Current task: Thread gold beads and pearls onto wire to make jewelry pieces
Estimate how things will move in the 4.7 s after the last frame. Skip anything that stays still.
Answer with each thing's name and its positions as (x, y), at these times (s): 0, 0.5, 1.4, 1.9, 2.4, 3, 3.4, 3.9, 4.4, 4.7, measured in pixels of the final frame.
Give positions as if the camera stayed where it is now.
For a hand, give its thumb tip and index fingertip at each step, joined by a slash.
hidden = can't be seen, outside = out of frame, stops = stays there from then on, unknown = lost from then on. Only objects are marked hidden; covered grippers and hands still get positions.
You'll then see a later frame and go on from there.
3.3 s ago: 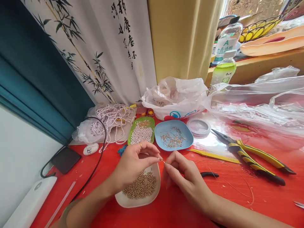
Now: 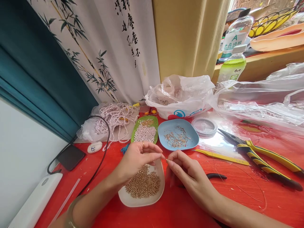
left hand: (162, 154)/(162, 153) (164, 156)/(162, 155) (168, 165)/(165, 163) (164, 162)/(164, 165) (166, 163)/(165, 167) (166, 164)/(168, 167) (166, 165)/(167, 169) (164, 164)/(163, 168) (165, 164)/(164, 171) (167, 164)/(165, 171)
right hand: (169, 161)/(170, 169) (168, 162)/(170, 170) (167, 159)/(167, 167) (165, 163)/(160, 163) (168, 157)/(164, 162) (168, 160)/(161, 159) (171, 160)/(163, 161) (173, 165)/(163, 159) (176, 164)/(161, 157) (172, 164)/(159, 155)

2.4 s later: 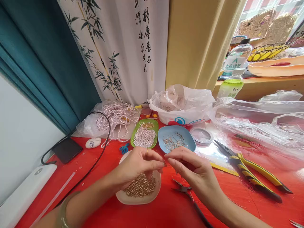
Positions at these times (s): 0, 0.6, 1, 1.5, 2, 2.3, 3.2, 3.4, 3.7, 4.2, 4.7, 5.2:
thin beading wire with small gold bead: (165, 160) (166, 162) (167, 163) (166, 163) (166, 163) (166, 163) (167, 164) stops
right hand: (170, 159)/(165, 163) (169, 162)/(161, 161) (171, 162)/(163, 162) (173, 167)/(163, 161) (175, 167)/(162, 159) (172, 166)/(159, 156) (174, 169)/(166, 166) (173, 169)/(167, 168) (174, 169)/(168, 171) (172, 169)/(171, 176) (174, 170)/(171, 176) (173, 168)/(170, 172)

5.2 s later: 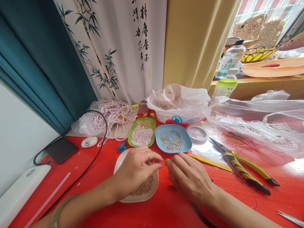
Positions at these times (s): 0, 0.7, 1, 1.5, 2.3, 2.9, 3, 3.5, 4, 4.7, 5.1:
thin beading wire with small gold bead: (164, 164) (165, 165) (164, 164) (163, 164) (165, 169) (165, 169) (165, 169) (164, 168) (163, 169) (162, 171) (164, 172)
left hand: (161, 164)/(163, 163) (162, 164)/(166, 166) (160, 163)/(164, 165) (158, 163)/(162, 168) (160, 170)/(163, 174) (160, 170)/(161, 177) (160, 170)/(160, 178) (159, 170)/(160, 171) (162, 169)/(160, 173) (157, 173)/(158, 179) (157, 173)/(159, 182)
right hand: (170, 165)/(167, 169) (171, 167)/(168, 173) (170, 165)/(167, 170) (168, 165)/(164, 164) (173, 168)/(170, 175) (172, 170)/(168, 176) (173, 170)/(170, 177) (172, 168)/(168, 174) (168, 172)/(158, 162) (170, 170)/(164, 175) (175, 172)/(170, 181)

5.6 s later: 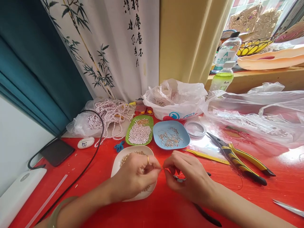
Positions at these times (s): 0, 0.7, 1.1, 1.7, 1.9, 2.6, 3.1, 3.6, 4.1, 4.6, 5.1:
thin beading wire with small gold bead: (162, 168) (164, 166) (160, 163) (159, 164) (161, 165) (161, 168) (165, 170) (165, 168) (164, 168) (165, 167) (169, 169)
left hand: (157, 171)/(158, 177) (160, 169)/(162, 166) (161, 162)/(158, 173) (158, 166)/(157, 169) (157, 165)/(156, 167) (161, 167)/(157, 169) (162, 167)/(159, 170) (162, 164)/(159, 168) (165, 165)/(160, 170) (164, 164)/(160, 167) (169, 169)/(168, 173)
right hand: (172, 168)/(166, 172) (171, 164)/(167, 172) (168, 165)/(162, 166) (164, 167)/(159, 164) (166, 164)/(160, 161) (168, 164)/(164, 170) (173, 170)/(168, 175) (172, 167)/(166, 171) (173, 167)/(168, 175) (174, 167)/(168, 173) (179, 164)/(174, 171)

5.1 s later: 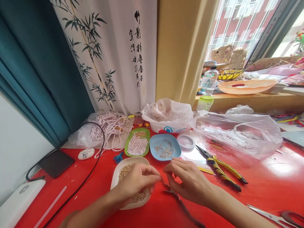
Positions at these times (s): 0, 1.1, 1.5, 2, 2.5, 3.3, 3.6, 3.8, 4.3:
thin beading wire with small gold bead: (162, 177) (171, 196) (169, 196) (171, 198) (172, 199) (169, 200) (169, 199) (170, 200) (174, 209)
left hand: (162, 177)/(162, 181) (170, 195)/(169, 199) (169, 196)/(169, 200) (170, 198)/(172, 201) (172, 198)/(173, 204) (166, 202)/(171, 209) (167, 199)/(170, 209) (167, 201)/(170, 209) (172, 208)/(174, 217)
right hand: (170, 172)/(166, 179) (177, 196)/(171, 197) (176, 195)/(172, 201) (179, 197)/(175, 204) (180, 197)/(175, 206) (176, 199)/(169, 203) (176, 199)/(169, 199) (177, 198)/(170, 201) (179, 191)/(177, 199)

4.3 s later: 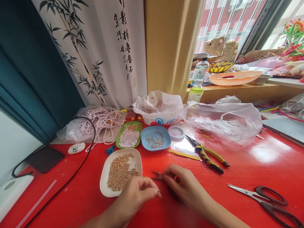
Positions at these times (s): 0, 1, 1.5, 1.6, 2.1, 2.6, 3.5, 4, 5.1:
thin beading wire with small gold bead: (160, 191) (159, 193) (162, 202) (162, 199) (154, 190) (152, 184) (154, 187) (154, 185) (157, 186)
yellow tweezers: (185, 155) (185, 155) (201, 149) (204, 148) (162, 193) (159, 187) (159, 189) (160, 188) (171, 181)
left hand: (158, 190)/(160, 197) (158, 192)/(158, 195) (161, 201)/(161, 204) (162, 198)/(160, 202) (154, 186)/(157, 188) (153, 182)/(158, 184) (156, 186)/(151, 192) stops
right hand: (166, 175)/(165, 182) (184, 156)/(181, 155) (194, 149)/(200, 157) (209, 147)/(215, 155) (163, 195)/(166, 208) (159, 189)/(162, 204) (160, 190)/(166, 207) (159, 190)/(167, 206) (162, 183)/(160, 184)

